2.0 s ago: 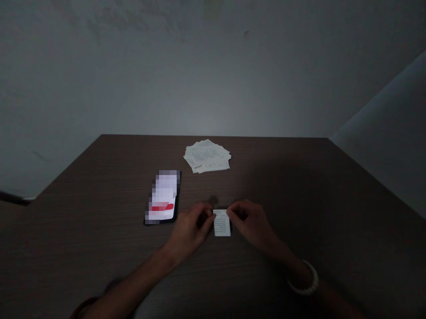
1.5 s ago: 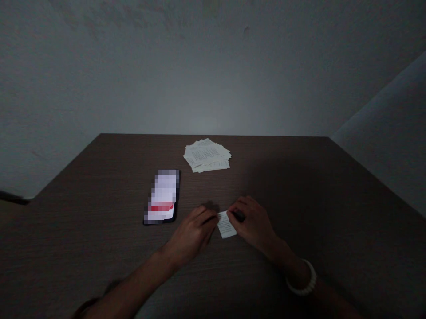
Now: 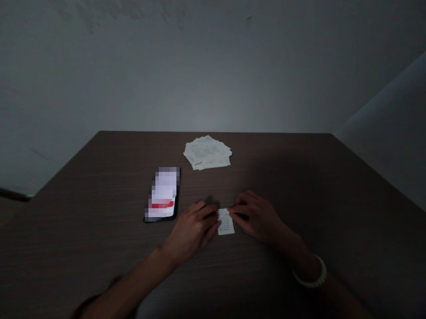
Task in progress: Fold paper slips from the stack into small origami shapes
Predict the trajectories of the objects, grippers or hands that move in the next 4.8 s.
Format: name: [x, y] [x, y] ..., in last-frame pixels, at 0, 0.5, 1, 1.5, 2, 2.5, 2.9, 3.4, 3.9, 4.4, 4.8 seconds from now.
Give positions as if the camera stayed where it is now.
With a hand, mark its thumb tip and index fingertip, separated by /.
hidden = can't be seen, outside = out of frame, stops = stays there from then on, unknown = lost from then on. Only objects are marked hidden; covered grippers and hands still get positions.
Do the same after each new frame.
folded printed paper slip: [226, 222] [226, 221] [225, 222] [226, 222] [226, 222] [225, 221] [220, 223] [216, 222] [216, 227] [218, 210] [219, 212]
left hand: [219, 223]/[221, 222] [215, 232]/[221, 225] [205, 243]/[224, 239] [204, 247]/[223, 243] [204, 247]/[222, 242] [204, 249]/[221, 242] [216, 237]/[212, 237] [213, 232]/[220, 217] [209, 223]/[216, 221] [208, 221]/[214, 214] [208, 227]/[218, 222]
right hand: [232, 214]/[228, 212] [232, 214]/[228, 212] [232, 214]/[228, 212] [233, 215]/[225, 212] [235, 217]/[220, 210] [233, 214]/[229, 211] [230, 218]/[228, 214] [229, 220]/[224, 219] [226, 219]/[223, 220] [228, 209]/[232, 196] [230, 212]/[231, 192]

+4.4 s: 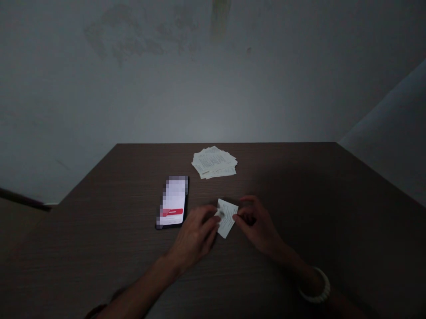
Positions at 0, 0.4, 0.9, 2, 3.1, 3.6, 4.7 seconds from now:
folded printed paper slip: [226, 217] [226, 220] [225, 226] [227, 229] [228, 231] stops
left hand: [216, 228]/[222, 221] [217, 233]/[226, 229] [213, 242]/[225, 233] [217, 244]/[222, 241] [222, 234]/[224, 234] [223, 232]/[226, 231] [219, 235]/[222, 236]
right hand: [236, 216]/[239, 203] [237, 220]/[238, 200] [239, 230]/[229, 230] [232, 234]/[227, 228] [232, 240]/[226, 233] [233, 242]/[227, 231] [231, 243]/[224, 222]

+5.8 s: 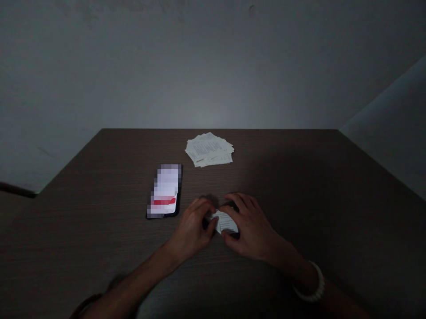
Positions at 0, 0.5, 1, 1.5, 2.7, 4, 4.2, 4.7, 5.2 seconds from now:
left hand: [215, 218]/[217, 216] [215, 218]/[218, 222] [216, 218]/[220, 221] [209, 229]/[216, 230] [215, 219]/[213, 224] [212, 220]/[215, 223] [212, 220]/[214, 224] [212, 220]/[215, 219] [214, 220]/[213, 223]
right hand: [226, 231]/[219, 210] [226, 232]/[219, 211] [228, 230]/[220, 211] [228, 231]/[220, 210] [228, 230]/[221, 205] [234, 240]/[219, 239] [235, 240]/[221, 241] [232, 239]/[216, 231] [232, 242]/[216, 233]

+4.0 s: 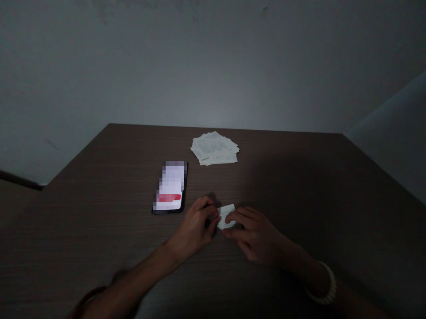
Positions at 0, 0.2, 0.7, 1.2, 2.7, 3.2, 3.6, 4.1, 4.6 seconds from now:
left hand: [217, 217]/[220, 221] [217, 217]/[219, 222] [218, 217]/[220, 217] [219, 217]/[218, 220] [211, 236]/[222, 231] [208, 233]/[220, 228] [199, 224]/[208, 216] stops
right hand: [238, 237]/[224, 236] [240, 238]/[226, 238] [237, 237]/[221, 228] [236, 239]/[221, 230] [236, 241]/[224, 236] [236, 242]/[224, 237] [235, 242]/[224, 237] [235, 242]/[221, 233] [236, 247]/[222, 237]

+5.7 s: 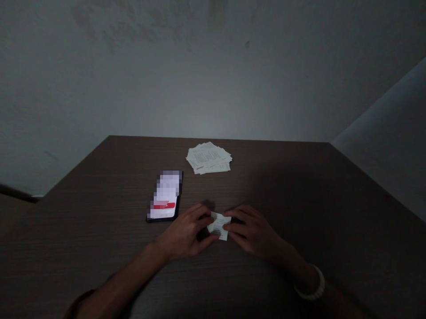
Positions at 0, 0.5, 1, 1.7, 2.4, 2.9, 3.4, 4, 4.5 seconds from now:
left hand: [217, 236]/[216, 228] [218, 222]/[219, 227] [209, 229]/[223, 218] [215, 239]/[224, 236] [211, 238]/[220, 241] [208, 235]/[215, 239] [209, 233]/[216, 237] [218, 223]/[220, 226] [218, 222]/[221, 226]
right hand: [231, 231]/[224, 229] [230, 221]/[230, 216] [234, 214]/[228, 208] [230, 227]/[228, 229] [230, 237]/[227, 231] [236, 244]/[224, 241] [236, 246]/[224, 243] stops

